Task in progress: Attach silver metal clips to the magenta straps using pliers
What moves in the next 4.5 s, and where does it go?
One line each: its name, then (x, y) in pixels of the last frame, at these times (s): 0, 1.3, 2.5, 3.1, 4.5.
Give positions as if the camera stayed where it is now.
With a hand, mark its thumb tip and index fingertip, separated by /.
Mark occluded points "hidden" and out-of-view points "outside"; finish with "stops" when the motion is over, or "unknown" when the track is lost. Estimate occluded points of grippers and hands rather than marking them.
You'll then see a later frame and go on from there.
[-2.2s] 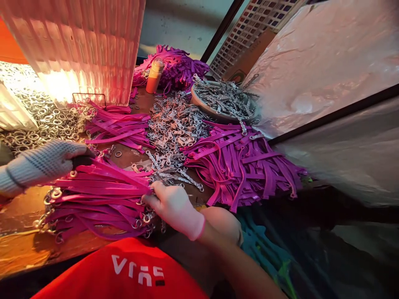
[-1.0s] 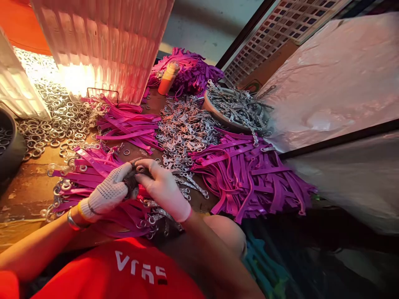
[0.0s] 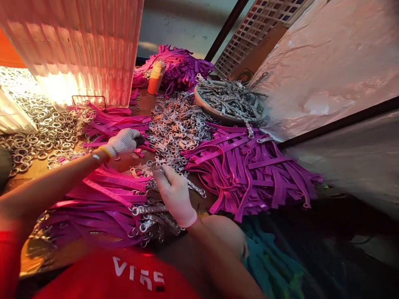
magenta strap: (125, 143) (117, 190) hidden hidden hidden
silver metal clip: (156, 169) (133, 187) hidden hidden hidden
silver metal clip: hidden hidden (177, 173) (137, 177) (172, 163)
left hand: (140, 145)/(141, 146) (126, 195)/(129, 198) (108, 161)/(119, 169) (114, 197)/(122, 173) (134, 154)/(135, 151)
right hand: (155, 171)/(151, 176) (130, 194)/(129, 178) (183, 177)/(181, 175) (145, 182)/(141, 174) (175, 164)/(169, 161)

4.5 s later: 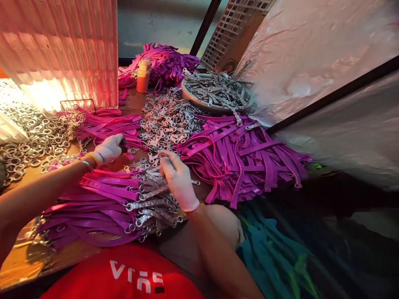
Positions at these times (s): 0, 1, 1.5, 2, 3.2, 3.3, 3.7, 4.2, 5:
magenta strap: (115, 140) (106, 165) (117, 186) hidden hidden hidden hidden hidden hidden
silver metal clip: (160, 158) (124, 185) hidden hidden hidden hidden hidden hidden hidden
silver metal clip: hidden hidden hidden (169, 175) hidden hidden (116, 179) (107, 185) (123, 173)
left hand: (125, 154)/(126, 150) (117, 195)/(117, 200) unknown
right hand: (163, 158)/(157, 156) (120, 197)/(119, 179) (123, 200)/(131, 196) (170, 177)/(169, 177) (112, 206)/(104, 203) (111, 203)/(102, 198) (119, 179)/(116, 174) (113, 189)/(107, 178) (121, 178)/(125, 186)

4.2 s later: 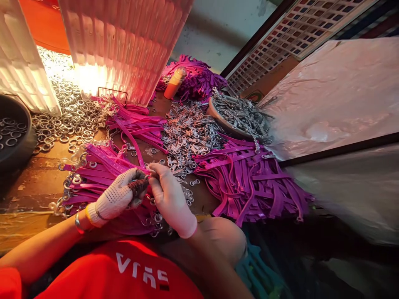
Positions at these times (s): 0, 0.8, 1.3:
silver metal clip: (148, 173) (163, 166) (199, 157)
left hand: (151, 179)/(145, 187) (160, 167)/(156, 168) (148, 159)/(147, 161)
right hand: (152, 178)/(148, 167) (162, 170)/(159, 178) (201, 156)/(194, 153)

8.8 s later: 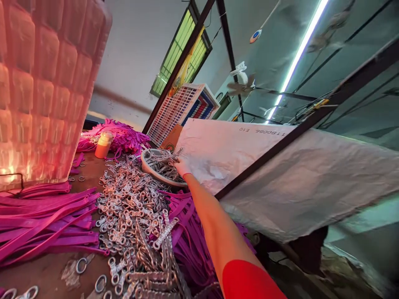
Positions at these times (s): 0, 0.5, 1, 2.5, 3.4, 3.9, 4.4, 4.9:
magenta strap: hidden hidden hidden hidden (53, 229) outside outside hidden
handful of silver metal clips: hidden (173, 193) (170, 265) (163, 264) stops

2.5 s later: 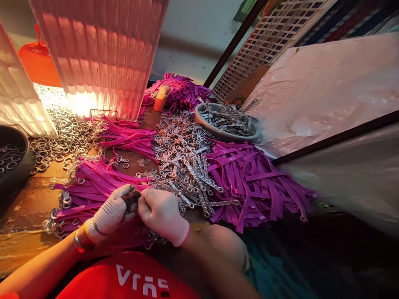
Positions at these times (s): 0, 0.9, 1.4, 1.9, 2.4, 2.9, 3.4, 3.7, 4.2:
magenta strap: hidden (135, 133) (131, 163) (132, 179) (124, 188) (128, 194) hidden hidden hidden
silver metal clip: hidden hidden hidden hidden hidden hidden hidden (162, 163) (136, 196)
left hand: (138, 195)/(132, 202) (162, 141)/(159, 142) (141, 174)/(136, 181) (135, 187)/(128, 195) (132, 195)/(133, 198) (116, 187)/(121, 190) (118, 160)/(126, 166) (126, 166)/(135, 169) (136, 193)/(138, 191)
right hand: (140, 198)/(142, 204) (170, 170)/(165, 164) (148, 180)/(140, 175) (141, 190)/(137, 186) (134, 199)/(134, 184) (142, 201)/(151, 201) (162, 162)/(162, 161) (166, 159)/(163, 159) (139, 193)/(133, 187)

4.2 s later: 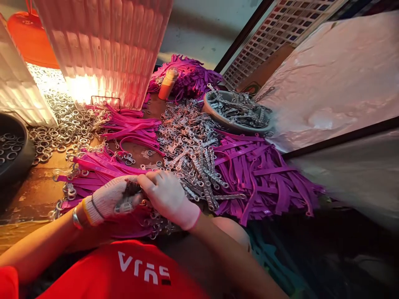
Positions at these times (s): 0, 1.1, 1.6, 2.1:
silver metal clip: (142, 189) (180, 158) (196, 158) (149, 169)
left hand: (143, 187)/(145, 184) (173, 154)/(175, 154) (161, 148)/(161, 151) (148, 167)/(140, 176)
right hand: (145, 187)/(139, 180) (177, 160)/(176, 171) (197, 157)/(190, 154) (152, 171)/(147, 165)

